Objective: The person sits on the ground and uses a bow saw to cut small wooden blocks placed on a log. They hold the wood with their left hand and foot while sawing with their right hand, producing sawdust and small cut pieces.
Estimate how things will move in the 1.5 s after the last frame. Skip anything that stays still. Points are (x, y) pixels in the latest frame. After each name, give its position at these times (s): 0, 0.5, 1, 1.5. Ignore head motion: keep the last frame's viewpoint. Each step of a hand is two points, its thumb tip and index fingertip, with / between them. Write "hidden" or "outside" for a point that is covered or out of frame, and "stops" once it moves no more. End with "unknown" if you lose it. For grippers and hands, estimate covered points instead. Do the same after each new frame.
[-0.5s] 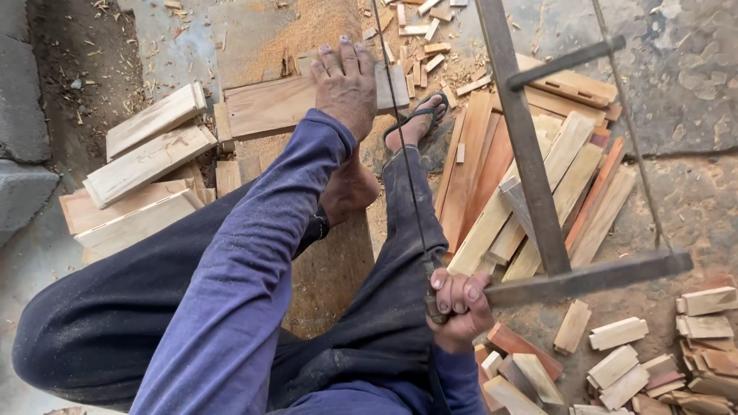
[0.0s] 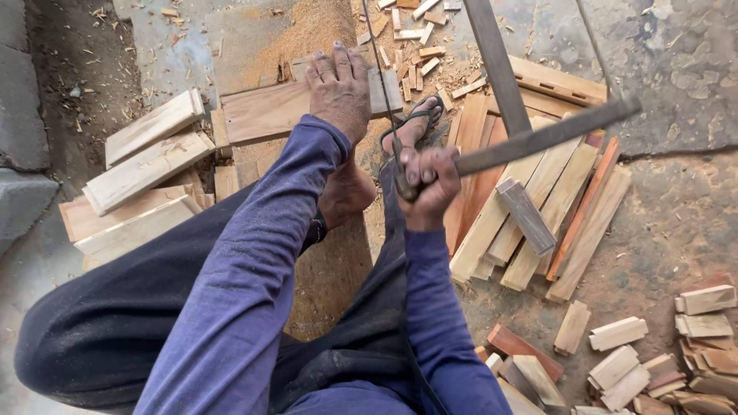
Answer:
wooden bow saw: (502, 69) (514, 114) (514, 126) (513, 116)
right hand: (441, 162)/(444, 179) (458, 236)/(460, 249) (467, 260)/(465, 272) (462, 233)/(462, 247)

